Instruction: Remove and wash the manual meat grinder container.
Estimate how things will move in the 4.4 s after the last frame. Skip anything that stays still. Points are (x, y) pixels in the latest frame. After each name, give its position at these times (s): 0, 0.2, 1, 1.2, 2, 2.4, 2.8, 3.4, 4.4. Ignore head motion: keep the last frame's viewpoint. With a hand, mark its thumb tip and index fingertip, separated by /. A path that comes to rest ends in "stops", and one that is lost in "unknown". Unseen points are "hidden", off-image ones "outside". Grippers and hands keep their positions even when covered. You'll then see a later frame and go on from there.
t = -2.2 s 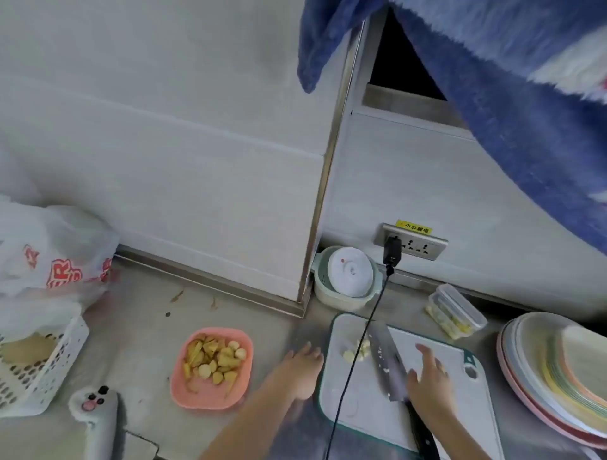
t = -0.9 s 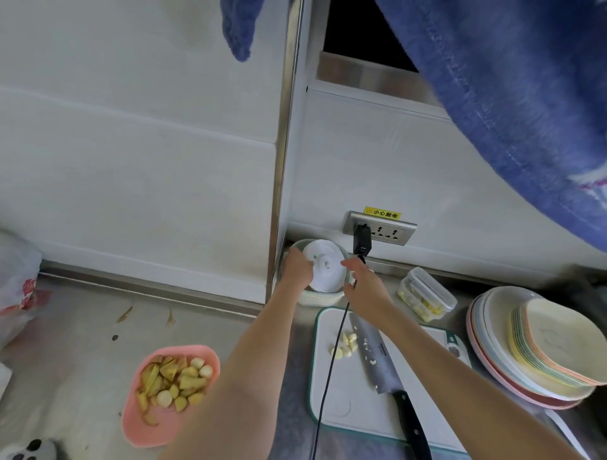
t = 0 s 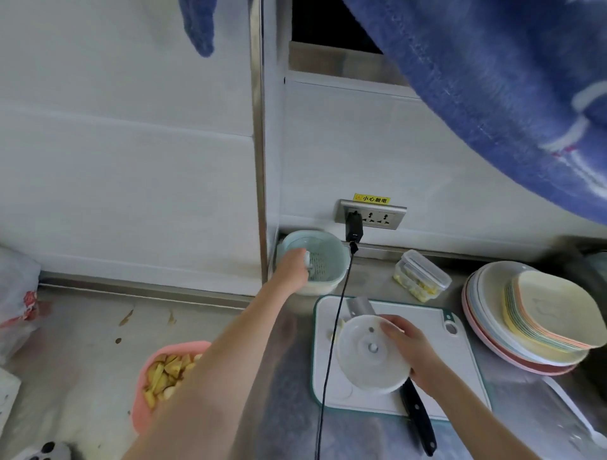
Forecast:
white round grinder lid: (373, 353) (393, 361) (392, 364) (399, 357) (454, 370) stops
clear plastic grinder container: hidden hidden hidden hidden hidden hidden hidden (322, 248) (375, 439)
small grinder blade with white shaft: (307, 259) (312, 258) (334, 256) (366, 314) (415, 339) stops
left hand: (299, 266)/(308, 265) (308, 262)/(307, 245) (333, 251)/(329, 246) (363, 312)/(363, 304) (406, 331)/(406, 327) (368, 287)/(372, 277) (313, 275)/(311, 272) (326, 260)/(328, 258) (348, 430)/(343, 435)
right hand: (382, 324)/(374, 322) (405, 333)/(395, 328) (403, 331)/(395, 325) (418, 331)/(418, 327) (476, 396)/(476, 380) (406, 322)/(397, 303) (334, 294)/(321, 279) (375, 289)/(366, 281) (402, 423)/(386, 397)

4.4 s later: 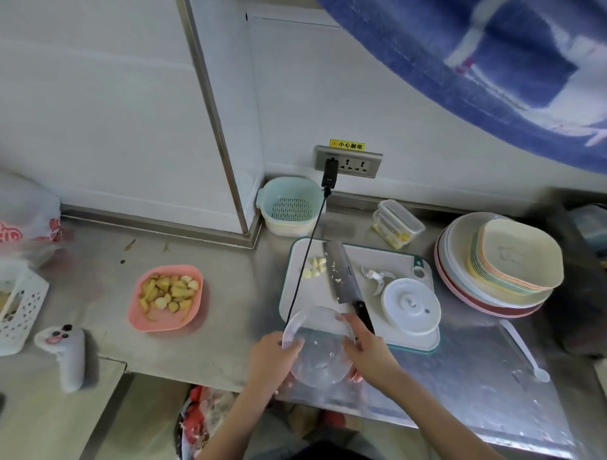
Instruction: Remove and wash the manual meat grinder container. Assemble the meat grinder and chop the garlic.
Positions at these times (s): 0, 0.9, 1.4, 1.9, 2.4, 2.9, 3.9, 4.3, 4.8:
clear plastic grinder container: (320, 347) (475, 362) outside outside outside outside (285, 309) (251, 300) (253, 289)
left hand: (298, 338)/(295, 342) (434, 353)/(449, 340) outside outside outside outside (272, 299)/(265, 305) (234, 300)/(233, 305) (233, 285)/(235, 273)
right hand: (345, 337)/(335, 317) (484, 372)/(466, 364) outside unknown

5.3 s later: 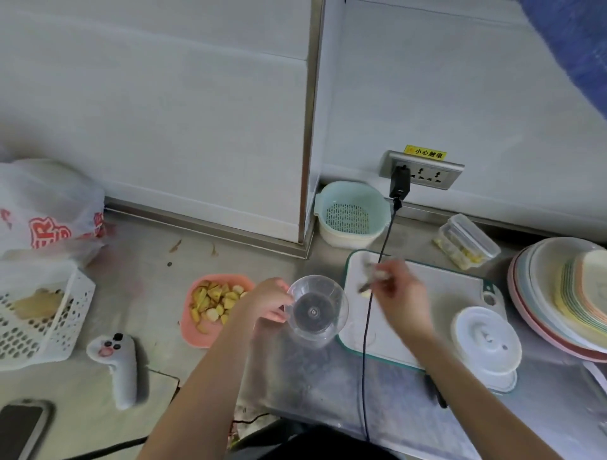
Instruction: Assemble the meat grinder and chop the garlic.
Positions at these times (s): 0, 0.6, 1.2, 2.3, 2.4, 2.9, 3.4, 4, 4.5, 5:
white round grinder lid: (487, 340) (487, 340) (487, 340) (486, 335) (483, 335) (375, 277) (312, 303) (310, 293) (305, 274) (305, 269)
clear plastic grinder container: (315, 309) (312, 308) (312, 311) (317, 308) (319, 308) (318, 328) (318, 328) (295, 305) (290, 285) (291, 279)
small grinder blade with white shaft: (377, 277) (309, 309) (314, 310) (315, 309) (315, 309) (315, 309) hidden hidden hidden hidden
left hand: (290, 304)/(293, 295) (292, 309)/(295, 301) (288, 313)/(296, 304) (291, 298)/(294, 295) (290, 292)/(293, 294) (371, 252)/(361, 261) (261, 284)/(274, 290) (288, 288)/(295, 291) (291, 254)/(329, 264) (287, 247)/(323, 252)
right hand: (376, 277)/(376, 274) (308, 313)/(304, 315) (319, 311)/(311, 303) (438, 324)/(478, 300) (439, 327)/(473, 304) (392, 266)/(395, 244) (298, 340)/(294, 277) (290, 309)/(305, 258) (299, 310)/(283, 237) (285, 286)/(288, 225)

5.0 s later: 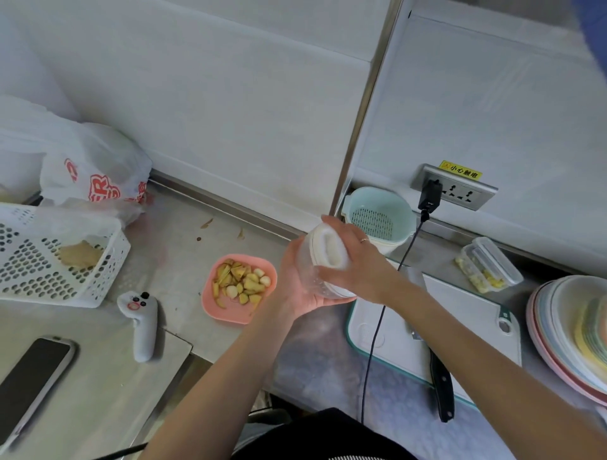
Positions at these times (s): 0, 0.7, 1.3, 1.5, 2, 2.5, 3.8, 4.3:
white round grinder lid: (331, 258) (331, 254) (323, 257) (321, 267) (314, 262) stops
clear plastic grinder container: (314, 267) (314, 266) (320, 276) (317, 287) (314, 287) (304, 283) stops
black-handled kitchen knife: (427, 340) (427, 340) (427, 340) (427, 340) (427, 340) (436, 324) (437, 284) (457, 312)
pile of peeled garlic pieces: (392, 292) (392, 292) (392, 292) (392, 292) (392, 292) (392, 292) (388, 295) (403, 320)
black power cord: (380, 320) (380, 320) (380, 320) (380, 320) (380, 320) (364, 283) (369, 309) (369, 309)
left hand: (317, 235)/(348, 247) (306, 241)/(341, 241) (325, 254)/(313, 254) (319, 260)/(308, 257) (309, 258)/(296, 241) (363, 312)/(363, 308) (366, 290)/(370, 280) (390, 322)/(392, 309)
right hand: (310, 269)/(322, 214) (313, 245)/(326, 211) (304, 284)/(326, 232) (313, 292)/(327, 242) (376, 277)/(370, 259) (432, 359)/(446, 362) (444, 280)/(432, 285) (474, 309)/(447, 296)

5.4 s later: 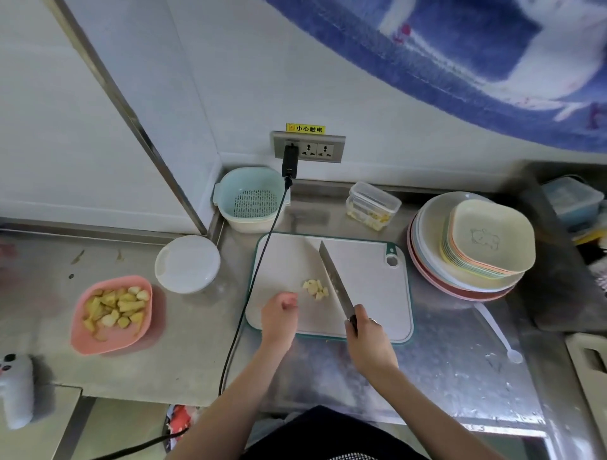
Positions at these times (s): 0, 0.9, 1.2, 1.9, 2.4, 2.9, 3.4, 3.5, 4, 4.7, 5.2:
black-handled kitchen knife: (341, 289) (326, 285) (323, 282) (325, 281) (322, 282) (318, 285) (313, 280) (309, 281) (317, 280) (325, 280) (313, 288)
left hand: (287, 308)/(297, 297) (273, 322)/(281, 297) (275, 321)/(280, 292) (275, 323)/(278, 294) (273, 324)/(279, 297) (274, 327)/(284, 305) (274, 325)/(278, 295) (274, 326)/(278, 296) (270, 330)/(282, 313) (270, 325)/(278, 303) (273, 325)/(278, 298)
right hand: (350, 320)/(355, 324) (339, 311)/(347, 315) (336, 314)/(346, 319) (337, 313)/(346, 319) (337, 310)/(347, 314) (334, 314)/(341, 316) (329, 309)/(338, 310) (328, 310)/(335, 307) (335, 310)/(344, 310) (343, 309)/(351, 312) (335, 313)/(342, 314)

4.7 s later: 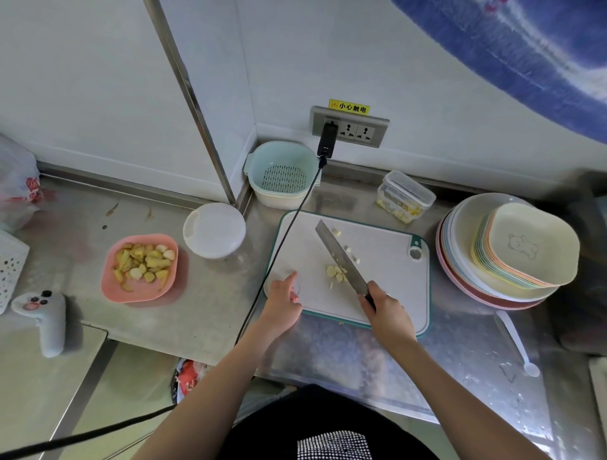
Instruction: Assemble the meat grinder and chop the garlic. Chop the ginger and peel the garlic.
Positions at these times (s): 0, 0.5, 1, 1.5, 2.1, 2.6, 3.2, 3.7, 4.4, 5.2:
black-handled kitchen knife: (347, 265) (334, 271) (362, 264) (372, 266) (402, 262) (346, 260) (339, 243) (364, 265) (326, 267) (346, 267)
left hand: (287, 301)/(297, 281) (290, 301)/(297, 276) (332, 259)/(319, 242) (319, 290)/(334, 270) (313, 278)/(324, 250) (309, 301)/(286, 256) (270, 280)/(262, 243) (264, 277)/(264, 244) (254, 286)/(265, 260) (158, 272)/(147, 245)
right hand: (361, 296)/(369, 300) (352, 299)/(359, 301) (366, 288)/(367, 296) (377, 291)/(377, 299) (406, 286)/(410, 296) (358, 299)/(359, 291) (355, 250)/(359, 249) (389, 285)/(390, 282) (327, 306)/(328, 307) (344, 287)/(352, 295)

